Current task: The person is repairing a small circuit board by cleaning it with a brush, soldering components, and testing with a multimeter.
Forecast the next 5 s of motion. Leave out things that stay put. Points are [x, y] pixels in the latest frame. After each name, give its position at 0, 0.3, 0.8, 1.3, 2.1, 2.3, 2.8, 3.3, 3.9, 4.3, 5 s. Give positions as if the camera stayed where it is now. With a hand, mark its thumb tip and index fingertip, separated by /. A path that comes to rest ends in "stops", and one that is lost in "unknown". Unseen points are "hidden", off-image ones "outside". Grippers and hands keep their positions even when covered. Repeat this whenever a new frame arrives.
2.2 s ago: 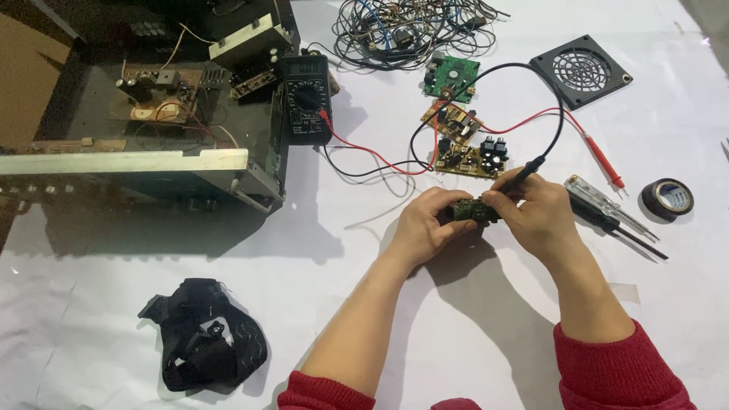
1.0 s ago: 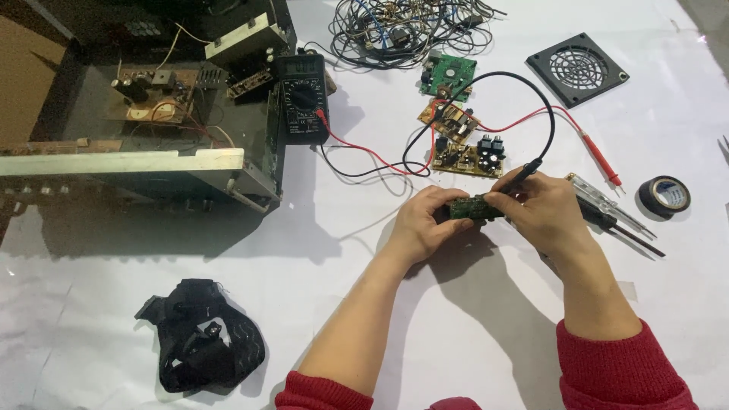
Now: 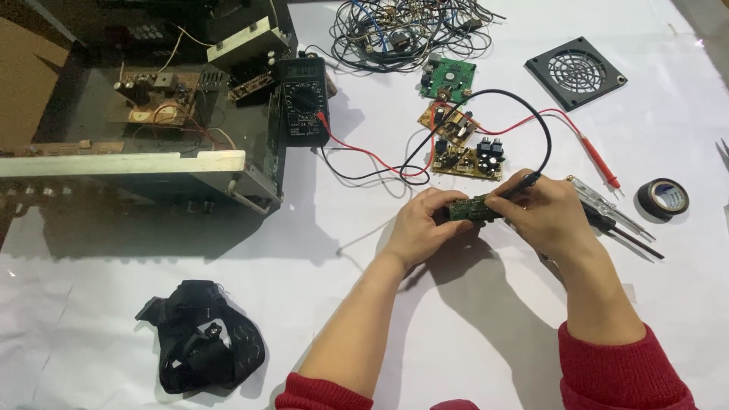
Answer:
black multimeter probe: [515, 188] [521, 186] [522, 184] [521, 184] [524, 178] [522, 178] [525, 175] [529, 173] [523, 184] [530, 171] [528, 175]
right hand: [486, 200]/[498, 195] [492, 203]/[500, 196] [494, 198]/[499, 197] [493, 196]/[500, 197] [494, 192]/[501, 189] [494, 191]/[499, 190] [497, 191]/[500, 188] [500, 190]/[504, 188] [498, 198]/[506, 193] [503, 191]/[505, 189] [495, 194]/[502, 187]

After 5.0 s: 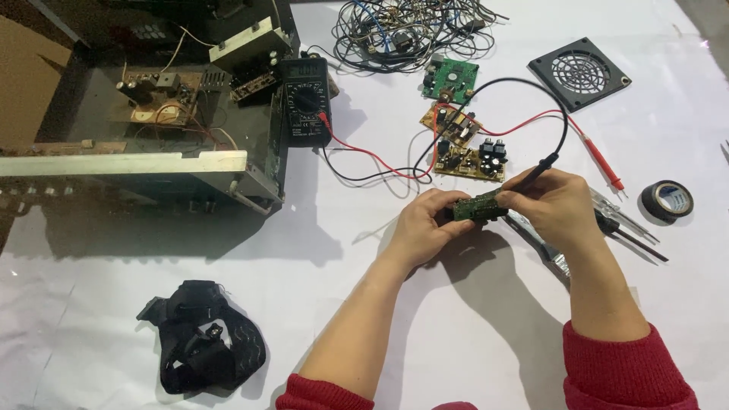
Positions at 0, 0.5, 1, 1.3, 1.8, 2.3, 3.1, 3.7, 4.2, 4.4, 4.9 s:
black multimeter probe: [531, 177] [523, 180] [515, 183] [513, 184] [515, 182] [564, 161] [541, 173] [534, 174] stops
right hand: [498, 196]/[505, 189] [488, 202]/[499, 190] [480, 203]/[492, 191] [479, 204]/[491, 192] [478, 201]/[490, 191] [517, 177]/[526, 177] [496, 193]/[509, 186] [492, 196]/[504, 187] stops

